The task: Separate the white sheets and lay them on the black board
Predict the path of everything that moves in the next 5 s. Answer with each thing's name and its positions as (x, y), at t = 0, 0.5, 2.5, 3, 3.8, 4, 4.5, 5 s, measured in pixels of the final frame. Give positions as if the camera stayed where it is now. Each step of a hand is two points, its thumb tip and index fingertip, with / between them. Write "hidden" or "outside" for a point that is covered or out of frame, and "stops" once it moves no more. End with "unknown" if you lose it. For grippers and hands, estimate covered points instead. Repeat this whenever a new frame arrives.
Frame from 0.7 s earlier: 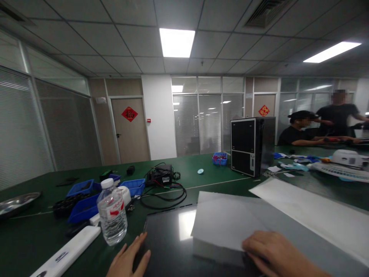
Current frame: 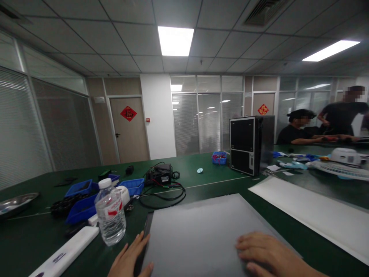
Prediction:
translucent white sheet: hidden hidden (215, 240) (203, 238) (206, 239) hidden hidden hidden
translucent white sheet: hidden hidden (320, 214) (320, 214) (300, 218) (269, 230) (230, 239) (205, 241)
right hand: (253, 269)/(239, 258) (261, 224)/(257, 217) (252, 256)/(241, 239) (258, 246)/(244, 224) (277, 213)/(275, 211) (257, 231)/(250, 223) (259, 231)/(256, 231) (257, 248)/(243, 227)

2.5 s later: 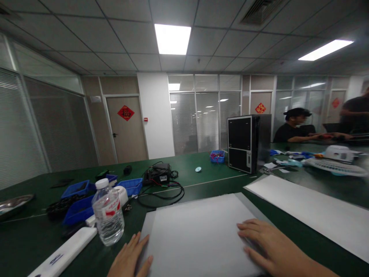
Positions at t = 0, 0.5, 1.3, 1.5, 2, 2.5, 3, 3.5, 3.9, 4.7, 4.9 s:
opaque white sheet: hidden hidden hidden hidden (314, 209) (314, 209) (314, 209) (314, 209) (317, 211) (229, 229) (227, 230)
translucent white sheet: (212, 237) (201, 236) (204, 237) hidden hidden hidden hidden hidden hidden hidden hidden
translucent white sheet: (314, 209) (314, 209) (294, 213) (265, 226) (227, 236) (203, 239) stops
left hand: (146, 257)/(146, 238) (136, 263)/(146, 238) (138, 257)/(146, 239) (138, 258)/(146, 239) (143, 257)/(146, 239) (142, 256)/(147, 238) (138, 249)/(144, 236) (137, 258)/(143, 238) (142, 253)/(145, 238) stops
right hand: (248, 251)/(238, 236) (254, 242)/(241, 221) (273, 209)/(271, 207) (253, 227)/(246, 220) (255, 227)/(252, 227) (253, 243)/(239, 224) (250, 238)/(244, 235) (252, 241)/(241, 231) (282, 208)/(288, 207) (244, 274)/(228, 253) (249, 234)/(242, 224)

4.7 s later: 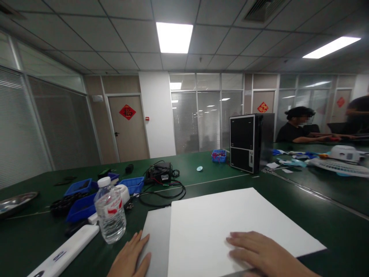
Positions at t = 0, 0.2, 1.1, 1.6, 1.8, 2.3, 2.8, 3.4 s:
black glossy board: hidden hidden hidden hidden hidden hidden (216, 252) (212, 246)
opaque white sheet: (234, 229) (231, 230) (204, 235) (204, 235) (204, 235) (204, 235) (204, 233) (205, 231)
left hand: (145, 254)/(147, 236) (146, 253)/(147, 236) (138, 262)/(148, 235) (138, 261)/(147, 236) (141, 258)/(148, 236) (141, 257)/(146, 236) (133, 246)/(144, 233) (147, 249)/(150, 236)
right hand: (248, 276)/(232, 254) (253, 235)/(245, 224) (261, 272)/(238, 242) outside/(239, 249) outside/(238, 247) outside/(244, 267) unknown

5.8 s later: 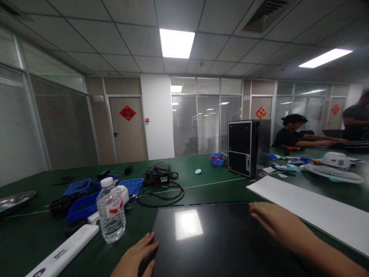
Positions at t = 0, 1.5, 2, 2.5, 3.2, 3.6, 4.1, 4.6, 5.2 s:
opaque white sheet: (314, 211) (202, 224) (203, 229) (204, 234) stops
translucent white sheet: hidden hidden hidden hidden (299, 204) (299, 204) (299, 204) (299, 204) (305, 212)
translucent white sheet: hidden (302, 206) (302, 206) (302, 206) (287, 213) (238, 231) (214, 233) (204, 235) (206, 236)
right hand: (259, 221)/(251, 211) (248, 228)/(244, 227) (252, 217)/(249, 212) (264, 211)/(259, 203) (262, 213)/(259, 213) (248, 237)/(240, 230) (249, 231)/(240, 223) (252, 226)/(243, 215) (280, 211)/(277, 210)

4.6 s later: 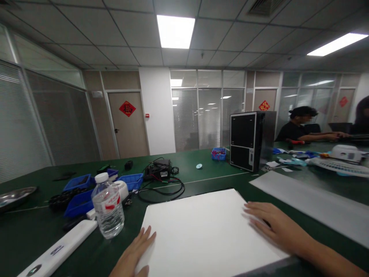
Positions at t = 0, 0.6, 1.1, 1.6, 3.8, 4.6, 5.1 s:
translucent white sheet: hidden hidden hidden hidden (327, 211) (300, 209) (305, 208)
translucent white sheet: (317, 204) (319, 210) (263, 219) (225, 228) (206, 231) stops
left hand: (143, 265)/(156, 237) (145, 259)/(158, 238) (145, 258)/(157, 239) (149, 256)/(157, 237) (149, 261)/(162, 242) unknown
right hand: (257, 224)/(247, 211) (287, 207)/(283, 207) (254, 233)/(243, 228) (247, 233)/(241, 224) (270, 209)/(267, 195) (269, 210)/(268, 205) (280, 201)/(274, 194)

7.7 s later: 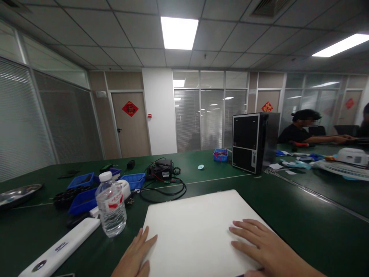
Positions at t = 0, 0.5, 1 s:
translucent white sheet: (205, 232) (205, 230) (205, 222)
left hand: (143, 263)/(155, 238) (142, 252)/(151, 233) (140, 253)/(152, 233)

